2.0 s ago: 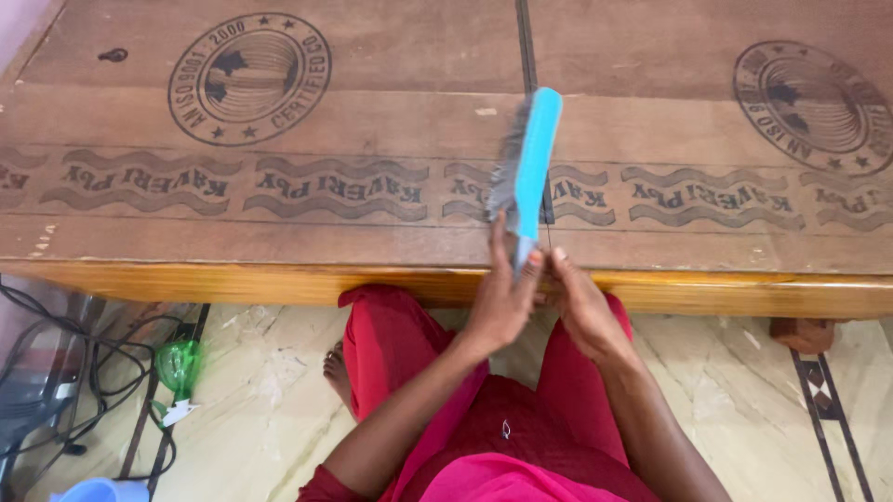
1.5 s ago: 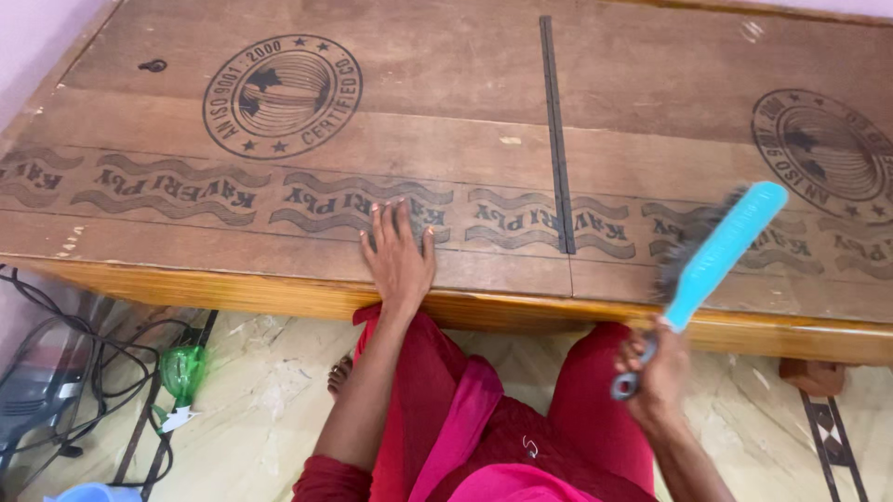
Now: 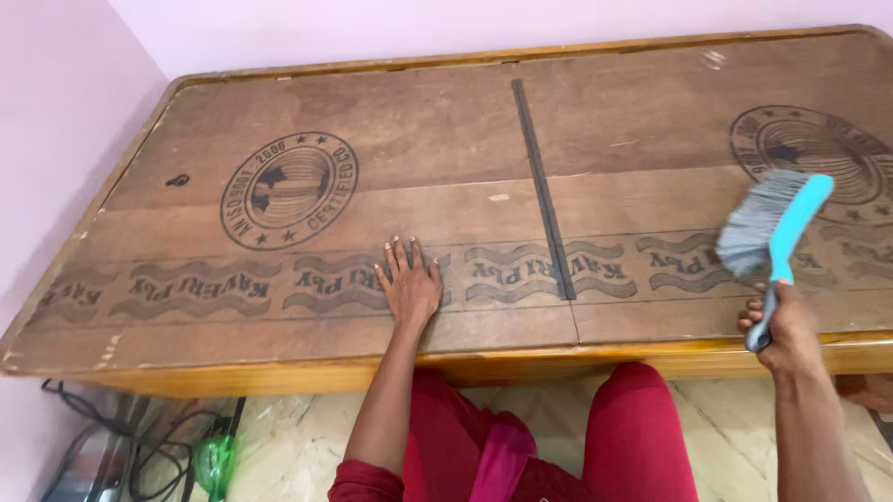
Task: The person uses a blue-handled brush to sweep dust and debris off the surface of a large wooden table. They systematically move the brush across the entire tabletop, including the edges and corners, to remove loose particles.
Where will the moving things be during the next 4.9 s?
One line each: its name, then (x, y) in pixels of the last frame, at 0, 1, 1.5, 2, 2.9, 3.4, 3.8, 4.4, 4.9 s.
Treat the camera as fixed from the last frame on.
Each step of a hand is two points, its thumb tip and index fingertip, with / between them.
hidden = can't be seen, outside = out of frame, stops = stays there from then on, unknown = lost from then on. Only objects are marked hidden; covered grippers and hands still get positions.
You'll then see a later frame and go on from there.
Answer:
blue hand brush with grey bristles: (779, 240) (830, 281) (685, 263) (568, 263) (463, 251) (831, 281) (459, 268) (780, 285) (444, 300)
left hand: (433, 263)/(409, 240) (484, 277)/(478, 251) (636, 408)/(625, 383) (646, 430)/(638, 407) (416, 268)/(399, 246) (415, 271)/(399, 250) (417, 275)/(403, 255) (531, 315)/(521, 286) (534, 327)/(521, 321)
right hand: (764, 279)/(748, 286) (779, 316)/(798, 317) (724, 332)/(722, 330) (613, 333)/(618, 335) (497, 309)/(505, 296) (764, 309)/(776, 316) (502, 333)/(514, 311) (727, 339)/(742, 340) (615, 297)/(595, 283)

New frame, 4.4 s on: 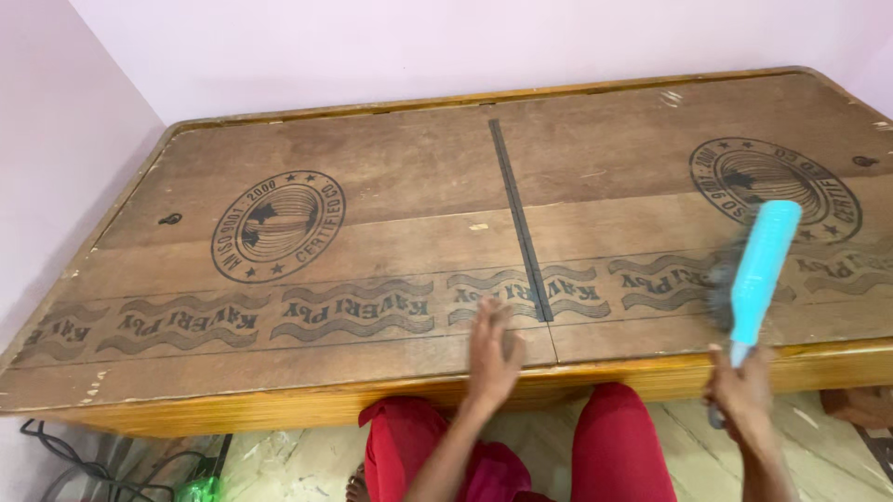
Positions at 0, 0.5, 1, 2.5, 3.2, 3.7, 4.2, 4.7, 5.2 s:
blue hand brush with grey bristles: (749, 293) (431, 317) (607, 318) (222, 366) (207, 345) (515, 318) (246, 349) (520, 298) (145, 318)
left hand: (517, 330)/(506, 303) (519, 341)/(507, 336) (591, 370)/(610, 371) (298, 406)/(272, 402) (264, 390)/(246, 389) (523, 398)/(495, 366) (275, 431)/(256, 418) (515, 377)/(489, 344) (197, 366)/(187, 369)
right hand: (706, 347)/(720, 349) (595, 309)/(577, 298) (660, 301)/(663, 294) (649, 295)/(658, 282) (651, 295)/(658, 281) (633, 295)/(646, 284) (645, 292)/(657, 277) (638, 299)/(650, 289) (629, 300)/(634, 286)

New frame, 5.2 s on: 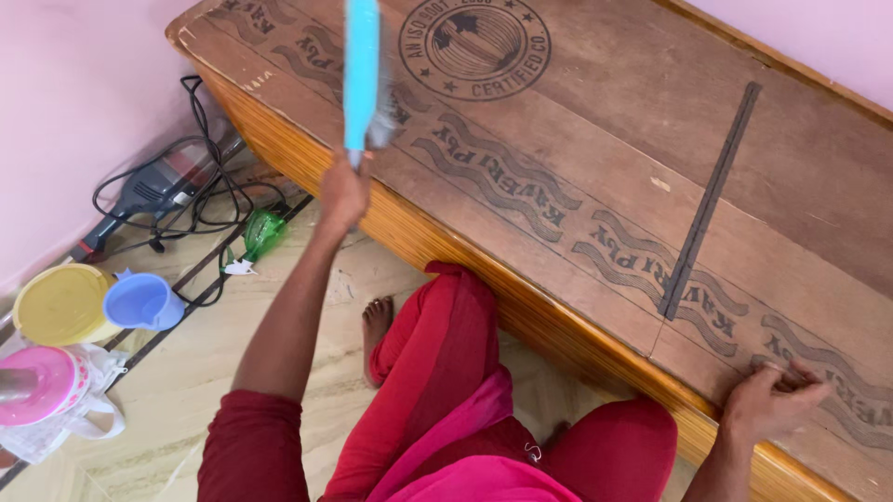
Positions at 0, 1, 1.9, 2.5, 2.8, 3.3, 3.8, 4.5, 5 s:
blue hand brush with grey bristles: (363, 91) (425, 138) (429, 194) (741, 365) (413, 188) (691, 284) (389, 72) (632, 169) (516, 143)
left hand: (374, 159)/(362, 156) (442, 193)/(419, 181) (426, 265)/(410, 263) (662, 410)/(652, 384) (410, 268)/(389, 248) (648, 318)/(635, 291) (426, 142)/(403, 116) (604, 199)/(600, 200) (506, 202)/(507, 209)
right hand: (771, 380)/(790, 373) (769, 336)/(796, 321) (776, 341)/(801, 323) (776, 351)/(792, 333) (771, 342)/(785, 326) (762, 354)/(777, 337) (770, 353)/(786, 338) (776, 355)/(789, 341) (776, 345)/(789, 336)

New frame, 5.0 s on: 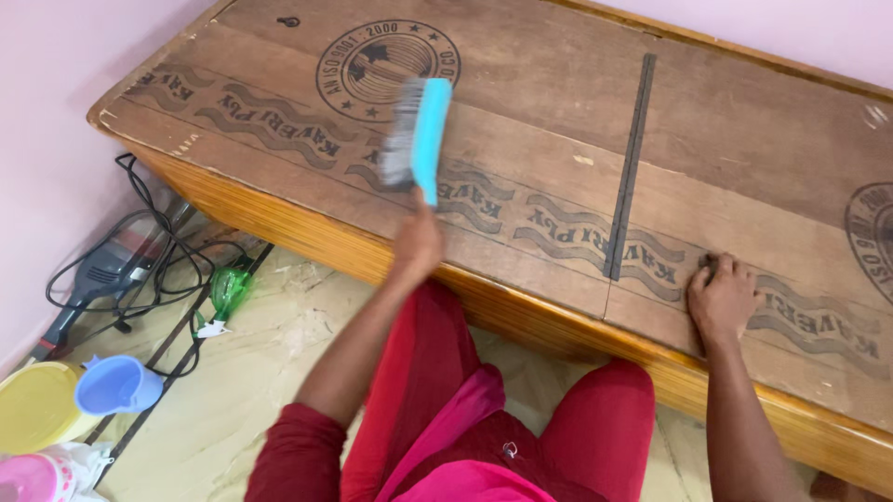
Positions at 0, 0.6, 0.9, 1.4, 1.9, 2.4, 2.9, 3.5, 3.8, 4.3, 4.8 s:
blue hand brush with grey bristles: (421, 146) (290, 171) (424, 215) (572, 283) outside (556, 233) outside (626, 187) outside (482, 218) outside
left hand: (426, 203)/(433, 209) (330, 233)/(301, 218) (436, 287)/(416, 255) (533, 363)/(506, 310) (536, 250)/(530, 227) (538, 258)/(531, 230) (547, 259)/(539, 237) (546, 259)/(538, 236) (538, 270)/(531, 251) (532, 290)/(531, 265) (527, 439)/(539, 442)
right hand: (706, 272)/(716, 261) (695, 275)/(703, 265) (660, 291)/(667, 279) (549, 369)/(541, 365) (877, 481)/(864, 488) (563, 311)/(572, 311) outside (641, 251)/(656, 236) outside (516, 285)/(527, 253) outside

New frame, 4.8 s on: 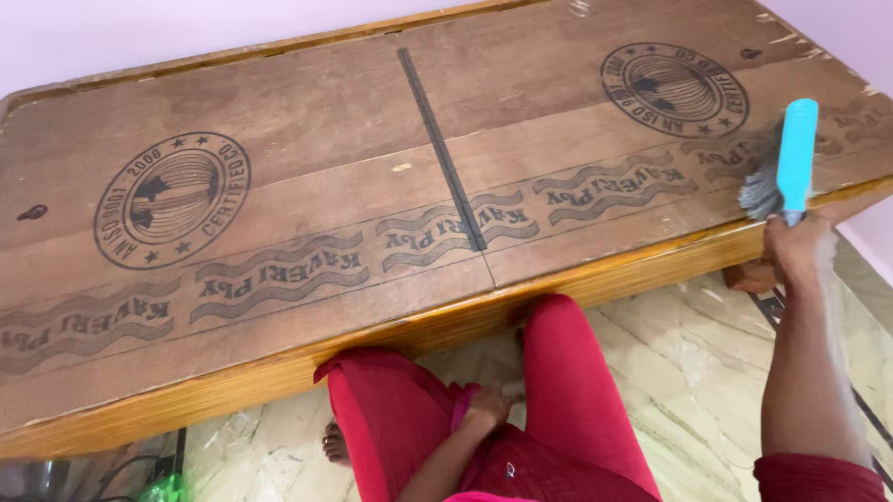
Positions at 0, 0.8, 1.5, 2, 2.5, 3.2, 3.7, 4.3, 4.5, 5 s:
blue hand brush with grey bristles: (790, 170) (851, 222) (662, 193) (582, 192) (524, 192) (404, 231) (746, 199) (541, 175) (661, 167) (597, 186)
left hand: (508, 415)/(519, 409) (486, 323)/(487, 313) (513, 328)/(508, 331) (574, 330)/(556, 316) (606, 351)/(597, 341) (389, 242)/(366, 224) (451, 278)/(440, 273) (493, 411)/(509, 423) (434, 419)/(436, 393) (516, 357)/(512, 343)
right hand: (756, 217)/(774, 222) (816, 258)/(828, 275) (695, 250)/(704, 234) (601, 247)/(611, 255) (568, 230)/(580, 239) (469, 274)/(472, 250) (741, 263)/(759, 258) (578, 227)/(585, 216) (658, 219)/(668, 218) (619, 236)/(628, 230)

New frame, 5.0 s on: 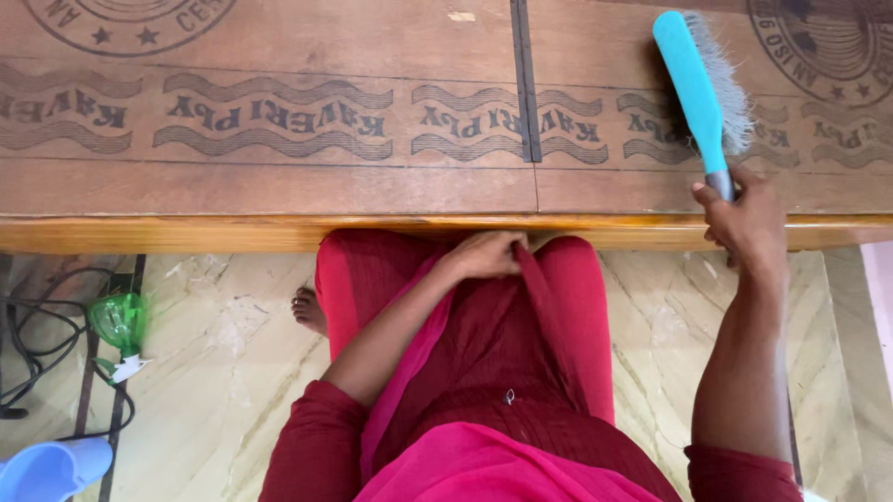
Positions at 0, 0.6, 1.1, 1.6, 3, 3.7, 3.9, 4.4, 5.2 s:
blue hand brush with grey bristles: (705, 112) (566, 98) (656, 84) (622, 84) (443, 48) (734, 63) (482, 113) (825, 231) (271, 162)
left hand: (519, 278)/(519, 262) (579, 296)/(597, 276) (355, 400)/(368, 389) (377, 266)/(356, 248) (366, 112)/(324, 76) (355, 118)/(317, 86) (361, 126)/(330, 95) (364, 137)/(346, 107) (373, 195)/(367, 191)
right hand: (702, 184)/(713, 179) (630, 169)/(630, 172) (644, 160)/(654, 158) (646, 171)/(647, 170) (478, 128)/(492, 107) (696, 136)/(717, 143) (522, 213)/(540, 189) (800, 290)/(813, 286) (538, 142)/(528, 126)

